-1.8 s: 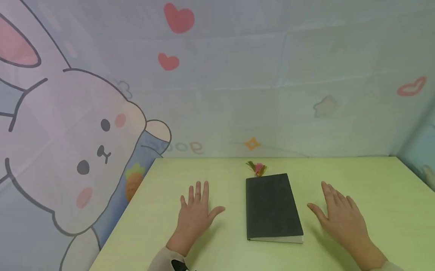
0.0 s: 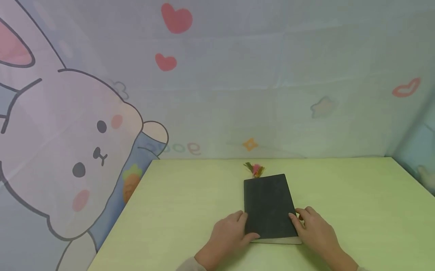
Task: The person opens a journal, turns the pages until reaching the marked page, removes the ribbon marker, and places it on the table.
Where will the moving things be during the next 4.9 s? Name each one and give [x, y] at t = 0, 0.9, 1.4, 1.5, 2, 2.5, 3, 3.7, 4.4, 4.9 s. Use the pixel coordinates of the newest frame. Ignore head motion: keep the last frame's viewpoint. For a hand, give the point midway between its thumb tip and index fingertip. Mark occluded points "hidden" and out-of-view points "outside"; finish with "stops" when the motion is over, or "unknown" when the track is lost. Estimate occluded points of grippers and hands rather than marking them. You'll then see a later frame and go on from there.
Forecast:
black-covered journal: [271, 209] [269, 208] [269, 208] [268, 208] [265, 207] [264, 208] [252, 207] [247, 207] stops
left hand: [248, 219] [256, 221] [253, 218] [253, 217] [245, 208] [235, 205] [227, 208] [224, 214] [223, 219] [224, 223]
right hand: [286, 209] [281, 200] [276, 197] [276, 197] [276, 199] [275, 203] [276, 206] [278, 209] [279, 212] [279, 217]

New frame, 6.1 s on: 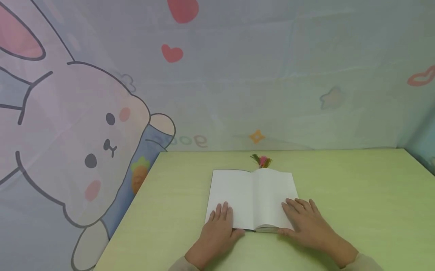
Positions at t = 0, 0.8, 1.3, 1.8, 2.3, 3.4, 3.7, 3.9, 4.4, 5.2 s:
left hand: [234, 213] [235, 209] [243, 204] [251, 197] [241, 198] [239, 202] [235, 203] [234, 205] [234, 207] [243, 206]
right hand: [275, 212] [274, 198] [270, 190] [263, 188] [270, 193] [288, 206] [290, 210] [291, 213] [291, 214] [290, 204]

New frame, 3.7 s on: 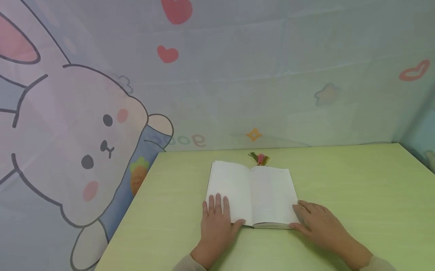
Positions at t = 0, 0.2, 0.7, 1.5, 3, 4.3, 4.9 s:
left hand: [232, 204] [231, 205] [231, 207] [239, 206] [243, 199] [229, 198] [233, 203]
right hand: [286, 211] [287, 213] [287, 215] [286, 205] [271, 194] [273, 197] [273, 197]

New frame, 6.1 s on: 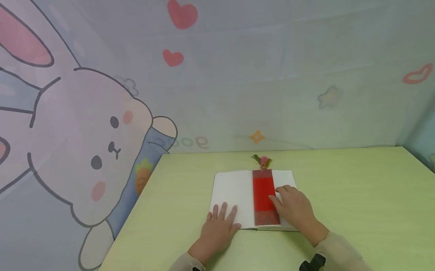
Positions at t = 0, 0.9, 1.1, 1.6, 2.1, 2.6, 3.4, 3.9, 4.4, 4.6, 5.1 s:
red bookmark with pink tassel: [265, 196] [265, 197] [264, 196] [265, 196] [263, 197] [268, 191] [287, 187] [300, 188] [311, 190] [314, 190] [319, 191]
right hand: [268, 192] [264, 194] [265, 193] [269, 187] [265, 185] [268, 179] [288, 178] [300, 179] [310, 181] [315, 181] [320, 181]

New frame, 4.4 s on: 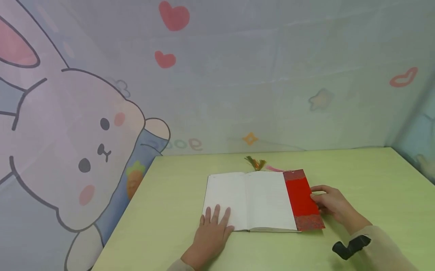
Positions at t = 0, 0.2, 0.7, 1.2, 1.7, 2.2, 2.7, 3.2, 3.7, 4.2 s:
red bookmark with pink tassel: [302, 199] [306, 199] [311, 201] stops
right hand: [303, 189] [308, 189] [313, 190] [308, 193] [292, 196] [287, 211] [284, 215] [284, 212] [282, 212] [279, 207]

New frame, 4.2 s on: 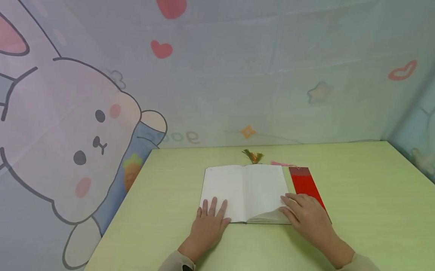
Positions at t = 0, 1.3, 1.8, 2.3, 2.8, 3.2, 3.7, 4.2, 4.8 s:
right hand: [276, 199] [266, 191] [261, 193] [265, 191] [273, 192] [277, 192] [279, 198] [280, 200] [281, 202]

